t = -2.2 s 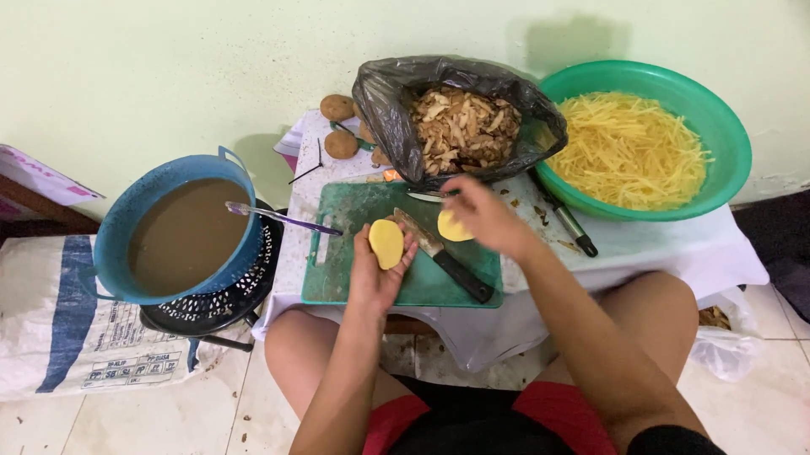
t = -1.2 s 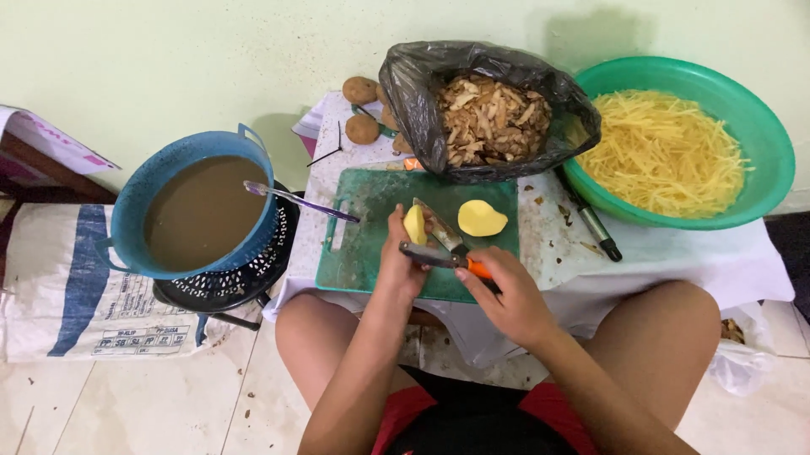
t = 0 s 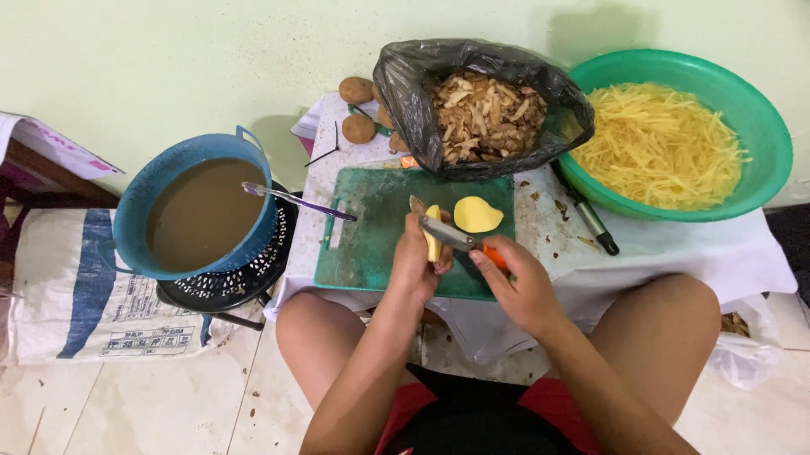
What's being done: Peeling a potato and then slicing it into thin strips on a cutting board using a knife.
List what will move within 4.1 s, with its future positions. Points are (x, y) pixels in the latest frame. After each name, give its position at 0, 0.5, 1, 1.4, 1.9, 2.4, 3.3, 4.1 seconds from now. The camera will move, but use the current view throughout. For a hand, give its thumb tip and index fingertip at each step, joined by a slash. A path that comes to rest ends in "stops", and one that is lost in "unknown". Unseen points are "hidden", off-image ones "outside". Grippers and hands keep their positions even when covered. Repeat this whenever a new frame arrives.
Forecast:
peeled potato half: (433, 233) (438, 225) (436, 219) (441, 228) (444, 224) (442, 226) (447, 236) (401, 239)
orange-handled peeler: (475, 245) (483, 268) (474, 264) (479, 258) (475, 265) (476, 266) (501, 229) (522, 178)
left hand: (418, 209)/(447, 218) (422, 197)/(441, 215) (420, 197)/(448, 207) (426, 206)/(458, 215) (428, 205)/(458, 212) (427, 206)/(459, 216) (433, 207)/(464, 223) (450, 183)/(445, 179)
right hand: (474, 255)/(475, 249) (498, 258)/(475, 275) (476, 281)/(479, 258) (483, 272)/(482, 253) (481, 277)/(484, 255) (479, 279)/(480, 262) (500, 239)/(506, 219) (515, 190)/(530, 173)

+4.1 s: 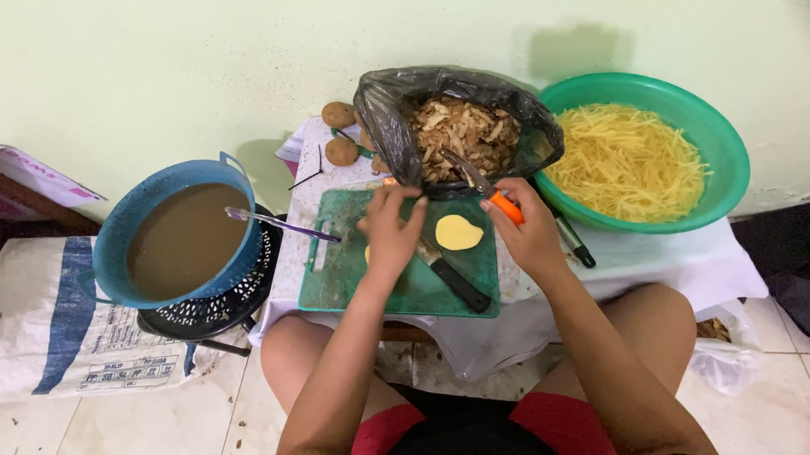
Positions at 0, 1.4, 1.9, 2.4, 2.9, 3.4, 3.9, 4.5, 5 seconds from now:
peeled potato half: (458, 233) (458, 233) (463, 239) (432, 220) (433, 221) (442, 233) (441, 228) (456, 242) (447, 231)
orange-handled peeler: (490, 193) (501, 148) (508, 216) (509, 238) (490, 262) (512, 246) (499, 262) (524, 234) (503, 260)
left hand: (424, 200)/(419, 196) (434, 160)/(435, 161) (465, 251)/(457, 225) (429, 213)/(424, 206) (426, 206)/(424, 216) (434, 213)/(432, 220) (428, 210)/(437, 214) (443, 217)/(452, 228) (427, 215)/(439, 215)
right hand: (484, 205)/(497, 189) (491, 178)/(503, 164) (501, 237)/(511, 226) (507, 255)/(498, 249) (483, 279)/(483, 270) (507, 263)/(504, 257) (492, 286)/(492, 269) (509, 255)/(511, 247) (492, 286)/(495, 274)

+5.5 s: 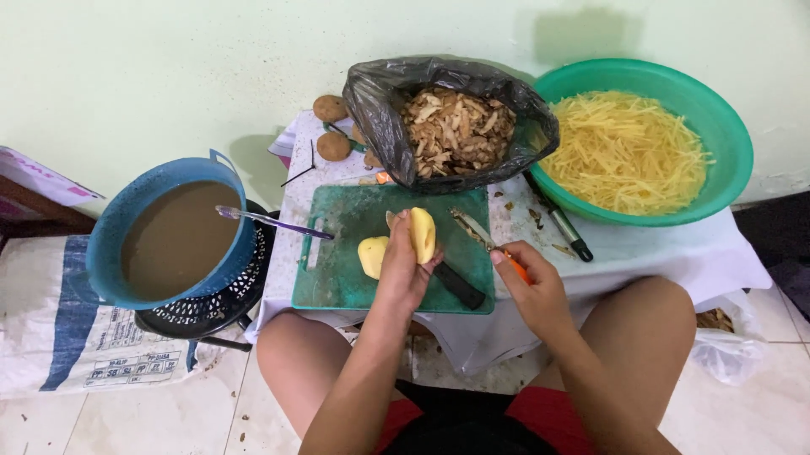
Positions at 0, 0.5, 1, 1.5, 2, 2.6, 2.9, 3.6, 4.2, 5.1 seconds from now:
peeled potato half: (373, 255) (373, 255) (373, 255) (373, 255) (373, 255) (374, 251) (372, 251) (359, 244) (398, 254) (418, 262)
peeled potato half: (421, 235) (438, 213) (446, 219) (446, 219) (446, 219) (438, 216) (416, 211) (350, 199) stops
orange-handled peeler: (494, 248) (485, 198) (489, 184) (499, 164) (493, 213) (476, 219) stops
black-handled knife: (438, 267) (438, 267) (438, 267) (438, 267) (438, 267) (438, 267) (438, 267) (438, 267) (456, 255) (458, 276)
left hand: (402, 211)/(412, 217) (441, 207)/(429, 195) (472, 167)/(462, 168) (452, 152)/(435, 135) (417, 137)/(412, 124) (383, 269)/(369, 238) (389, 265)/(367, 238) (375, 260)/(365, 231) (407, 267)/(394, 247) (420, 285)/(416, 244)
right hand: (499, 257)/(493, 260) (490, 209)/(492, 203) (494, 198)/(495, 193) (499, 179)/(504, 174) (500, 220)/(503, 216) (439, 244)/(447, 209) (406, 230)/(413, 209) (412, 252)/(419, 232) (461, 277)/(478, 262) (471, 288)/(470, 276)

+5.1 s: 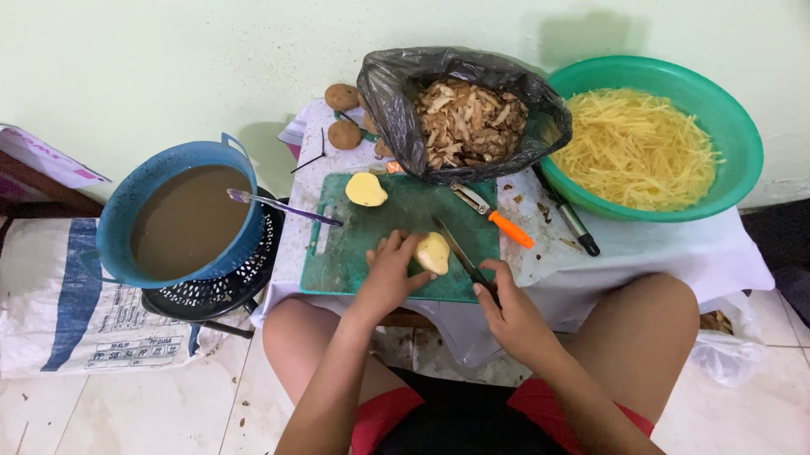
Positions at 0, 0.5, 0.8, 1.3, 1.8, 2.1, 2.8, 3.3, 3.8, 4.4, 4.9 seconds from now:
black-handled knife: (472, 269) (472, 269) (471, 272) (470, 278) (482, 275) (475, 275) (482, 286) (476, 277) (483, 299) (475, 280) (460, 268)
left hand: (430, 278)/(428, 237) (441, 269)/(437, 239) stops
right hand: (483, 282)/(481, 270) (485, 286)/(473, 272) (481, 289)/(473, 269) (480, 291)/(473, 271) (493, 289)/(487, 271) (488, 290)/(478, 275) (489, 309)/(490, 287) (487, 290)/(478, 277) (486, 319)/(487, 295) (481, 304)/(483, 281) (466, 282)/(462, 265)

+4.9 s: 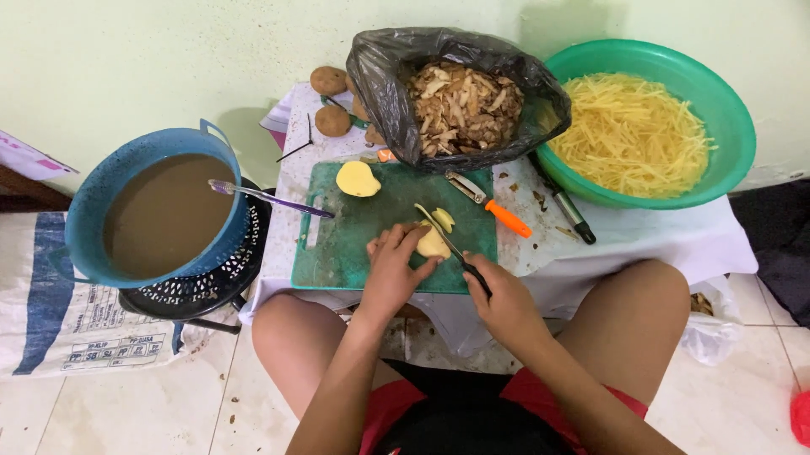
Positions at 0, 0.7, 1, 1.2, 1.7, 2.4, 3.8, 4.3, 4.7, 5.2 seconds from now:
black-handled knife: (462, 259) (479, 267) (478, 270) (466, 262) (497, 303) (475, 266) (481, 268) (477, 270) (472, 267) (493, 298)
right hand: (470, 272)/(464, 255) (494, 282)/(484, 268) (490, 285)/(483, 266) (479, 275)/(471, 259) (508, 327)/(507, 303) (491, 277)/(476, 263) (494, 281)/(485, 265) (497, 287)/(482, 267) (489, 280)/(474, 263) (504, 319)/(503, 296)

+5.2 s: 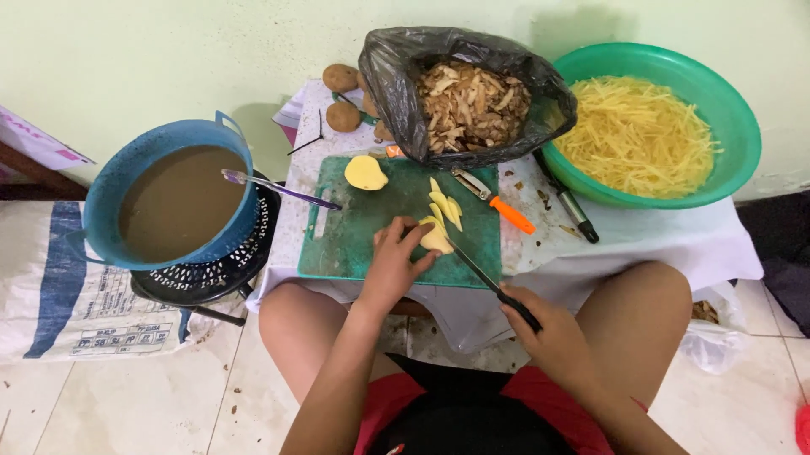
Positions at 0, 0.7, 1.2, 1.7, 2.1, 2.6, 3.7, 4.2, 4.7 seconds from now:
black-handled knife: (497, 292) (477, 263) (465, 260) (495, 290) (483, 268) (471, 267) (478, 268) (464, 263) (497, 301)
right hand: (507, 313)/(507, 291) (489, 277)/(480, 263) (475, 275)/(468, 259) (503, 313)/(502, 288) (494, 283)/(487, 263) (482, 281)/(475, 263) (485, 281)/(480, 265) (474, 278)/(468, 261) (507, 326)/(506, 300)

